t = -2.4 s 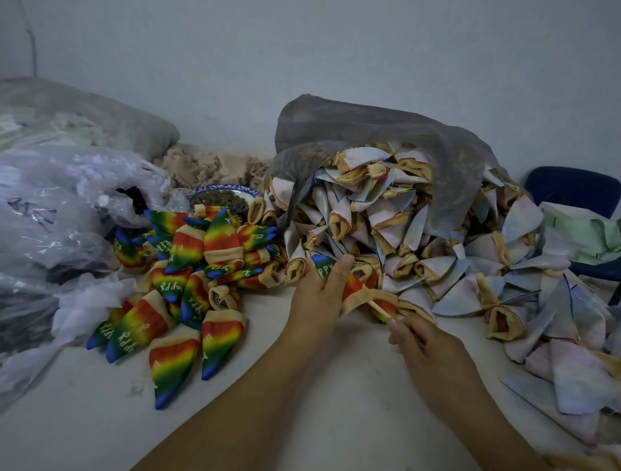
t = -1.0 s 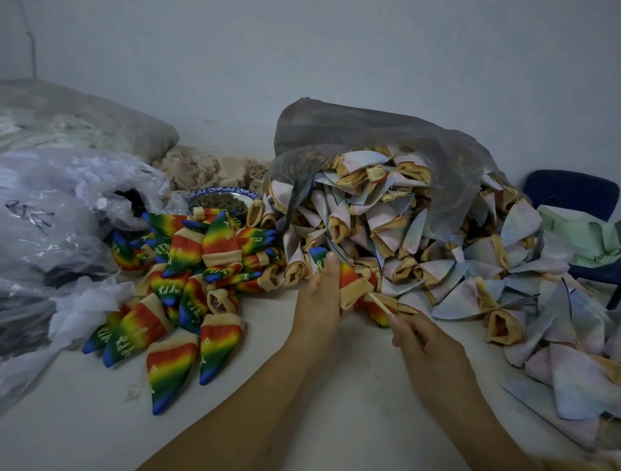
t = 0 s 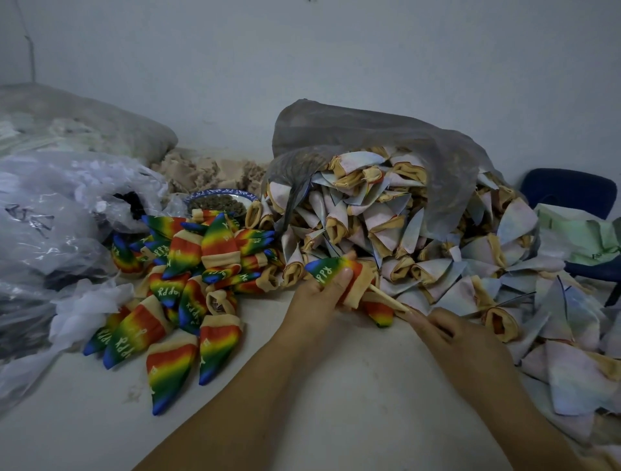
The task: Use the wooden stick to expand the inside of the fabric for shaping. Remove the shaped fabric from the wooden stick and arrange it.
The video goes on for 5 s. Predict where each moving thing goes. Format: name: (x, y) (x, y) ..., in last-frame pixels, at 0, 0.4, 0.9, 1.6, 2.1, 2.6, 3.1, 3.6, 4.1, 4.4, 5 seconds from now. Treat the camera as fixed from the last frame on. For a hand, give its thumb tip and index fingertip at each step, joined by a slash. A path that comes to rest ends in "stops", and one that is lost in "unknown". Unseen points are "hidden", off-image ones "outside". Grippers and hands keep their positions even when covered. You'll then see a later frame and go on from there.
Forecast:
wooden stick: (392, 301) (402, 311) (404, 310) (414, 259) (416, 260) (422, 260) (433, 256) (402, 268) (364, 298) (389, 288) (483, 282)
rainbow fabric cone with lettering: (342, 278) (361, 289) (365, 286) (368, 284) (394, 297) (403, 307) (404, 309) (388, 320) (371, 314) (377, 307) (278, 256)
left hand: (353, 263)/(365, 264) (373, 282)/(379, 309) (364, 281)/(384, 304) (376, 285)/(381, 296) (384, 299)/(384, 318) (386, 305)/(398, 309) (387, 310)/(393, 310) (385, 288)/(392, 290) (370, 287)/(376, 284) (375, 291)/(379, 303) (340, 275)/(357, 287)
right hand: (414, 318)/(437, 346) (408, 316)/(408, 343) (409, 314)/(403, 332) (417, 299)/(401, 326) (405, 306)/(404, 326) (416, 304)/(404, 309) (412, 302)/(411, 311) (390, 312)/(396, 315) (374, 325)/(378, 322) (394, 316)/(387, 313) (489, 330)/(494, 321)

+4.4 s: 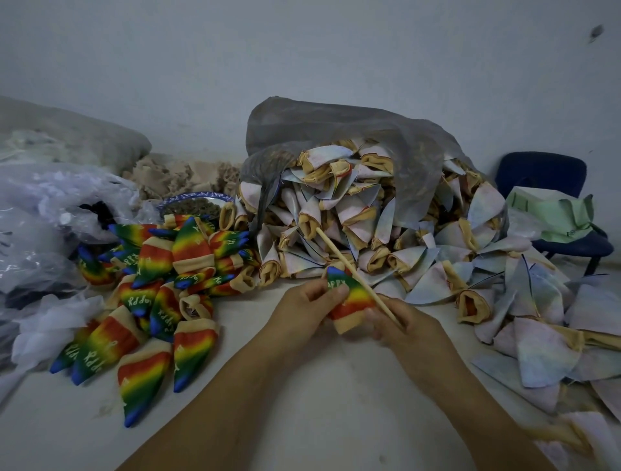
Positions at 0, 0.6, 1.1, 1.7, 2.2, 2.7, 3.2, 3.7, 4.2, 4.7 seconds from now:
wooden stick: (360, 279) (454, 265) (432, 271) (383, 270) (381, 268) (385, 266) (407, 255) (443, 247) (411, 250) (405, 247)
rainbow fabric cone with lettering: (347, 298) (246, 255) stops
tan-cuffed fabric cone: (390, 289) (390, 289) (390, 289) (369, 289) (351, 288) (353, 283) (369, 296) (366, 296) (360, 291) (359, 293)
left hand: (346, 283)/(351, 294) (314, 270)/(331, 280) (331, 279)/(347, 291) (347, 283)/(362, 286) (346, 282)/(350, 271) (356, 274)/(356, 270) (363, 289)/(376, 281) (355, 279)/(377, 290) (348, 275)/(367, 279) (345, 270)/(359, 282)
right hand: (366, 306)/(360, 303) (461, 312)/(466, 302) (447, 304)/(446, 314) (386, 292)/(373, 274) (360, 297)/(348, 279) (362, 290)/(350, 275) (378, 285)/(368, 275) (381, 277)/(374, 283) (373, 291)/(367, 289) (370, 283)/(375, 271)

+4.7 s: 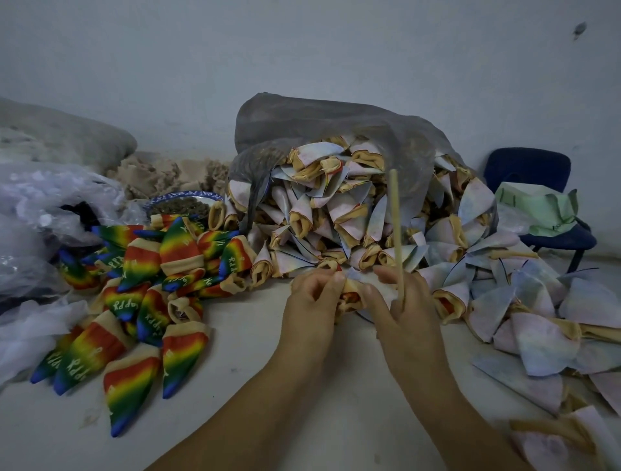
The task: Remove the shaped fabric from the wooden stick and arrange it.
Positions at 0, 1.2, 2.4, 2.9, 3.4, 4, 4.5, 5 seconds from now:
wooden stick: (398, 245) (447, 242) (442, 238) (447, 241) (456, 256) (432, 239) (358, 290) (357, 291)
tan-cuffed fabric cone: (352, 294) (367, 292) (366, 289) (368, 288) (377, 290) (325, 274) (308, 300) (294, 305)
left hand: (337, 269)/(352, 281) (358, 281)/(379, 283) (348, 274)/(364, 272) (347, 279)/(363, 285) (344, 277)/(360, 283) (332, 266)/(336, 269) (310, 274)/(307, 264) (374, 309)/(384, 306)
right hand: (363, 282)/(368, 270) (378, 275)/(375, 286) (384, 280)/(377, 283) (395, 279)/(383, 283) (399, 273)/(388, 284) (408, 273)/(399, 293) (379, 309)/(386, 314) (375, 311)/(387, 314)

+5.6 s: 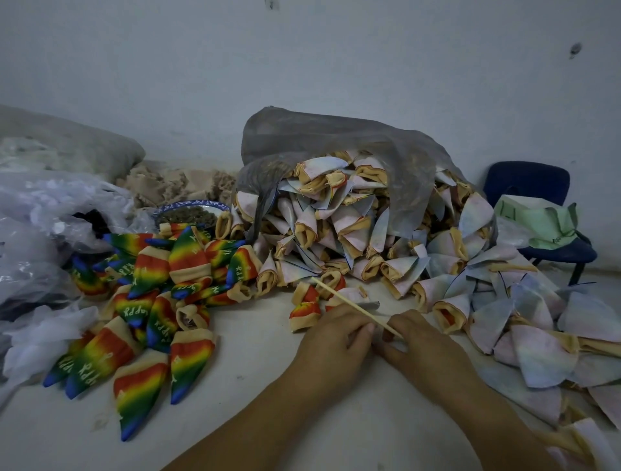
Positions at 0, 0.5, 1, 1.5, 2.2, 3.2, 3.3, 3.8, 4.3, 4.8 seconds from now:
wooden stick: (359, 309) (489, 254) (452, 255) (370, 268) (406, 254) (423, 253) (424, 255) (418, 263) (414, 255) (421, 253)
tan-cuffed fabric cone: (380, 330) (392, 308) (366, 310) (357, 300) (376, 297) (379, 305) (376, 306) (363, 287) (371, 293) (360, 297)
left hand: (370, 322)/(383, 326) (367, 302)/(367, 281) (356, 294)/(360, 305) (365, 300)/(367, 307) (361, 296)/(359, 296) (373, 284)/(386, 298) (371, 292)/(382, 296) (345, 279)/(359, 273) (357, 283)/(369, 278) (347, 283)/(365, 285)
right hand: (373, 334)/(387, 338) (427, 290)/(423, 304) (408, 287)/(409, 289) (364, 303)/(356, 295) (389, 290)/(383, 297) (389, 287)/(379, 297) (391, 289)/(381, 299) (380, 301)/(374, 306) (377, 293)/(379, 293) (375, 301)/(375, 300)

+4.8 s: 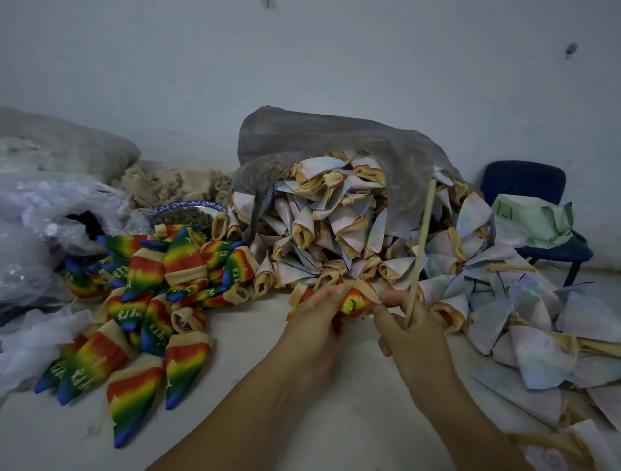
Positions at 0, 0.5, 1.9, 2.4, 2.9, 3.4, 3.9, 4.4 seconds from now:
wooden stick: (419, 254) (407, 281) (374, 267) (408, 261) (394, 272) (409, 292) (442, 254) (378, 275)
tan-cuffed fabric cone: (296, 316) (296, 316) (296, 316) (294, 319) (293, 322) (289, 337) (280, 333) (280, 333)
tan-cuffed fabric cone: (358, 299) (351, 318) (348, 322) (309, 299) (305, 300) stops
tan-cuffed fabric cone: hidden hidden hidden (352, 305) (355, 306) (384, 314) (397, 295) (367, 304)
left hand: (344, 284)/(363, 287) (361, 294)/(368, 299) (343, 290)/(352, 308) (328, 281)/(331, 299) (347, 329)/(354, 313) (367, 325)/(380, 315) (359, 323)/(359, 313) (349, 280)/(354, 280)
right hand: (373, 303)/(373, 302) (370, 310)/(367, 321) (356, 307)/(352, 318) (395, 293)/(378, 307) (391, 308)/(381, 318) (394, 293)/(370, 308) (403, 291)/(401, 297) (377, 309)/(368, 304)

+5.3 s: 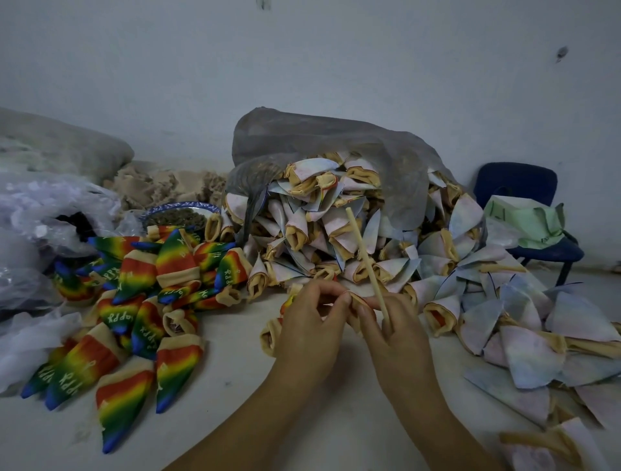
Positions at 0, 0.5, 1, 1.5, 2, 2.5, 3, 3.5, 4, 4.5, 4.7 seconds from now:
wooden stick: (370, 269) (388, 262) (426, 253) (424, 254) (418, 252) (395, 259) (393, 263) (432, 287) (423, 278) (434, 282) (422, 290)
tan-cuffed fabric cone: (356, 310) (363, 313) (368, 303) (369, 306) (372, 310) (365, 313) (358, 314) (375, 304) (371, 307) (374, 296) (368, 292)
left hand: (345, 291)/(349, 291) (361, 298)/(362, 304) (360, 297)/(362, 280) (361, 305)/(370, 301) (366, 305)/(365, 305) (363, 305)/(362, 294) (358, 297)/(353, 287) (365, 298)/(364, 307) (367, 308)/(379, 289) (357, 302)/(367, 294) (353, 301)/(365, 288)
right hand: (360, 306)/(358, 302) (375, 296)/(367, 302) (383, 289)/(370, 292) (383, 293)/(370, 299) (391, 290)/(380, 298) (380, 292)/(372, 290) (371, 299)/(364, 311) (395, 291)/(377, 293) (383, 294)/(361, 302) (390, 291)/(376, 300) (382, 292)/(370, 296)

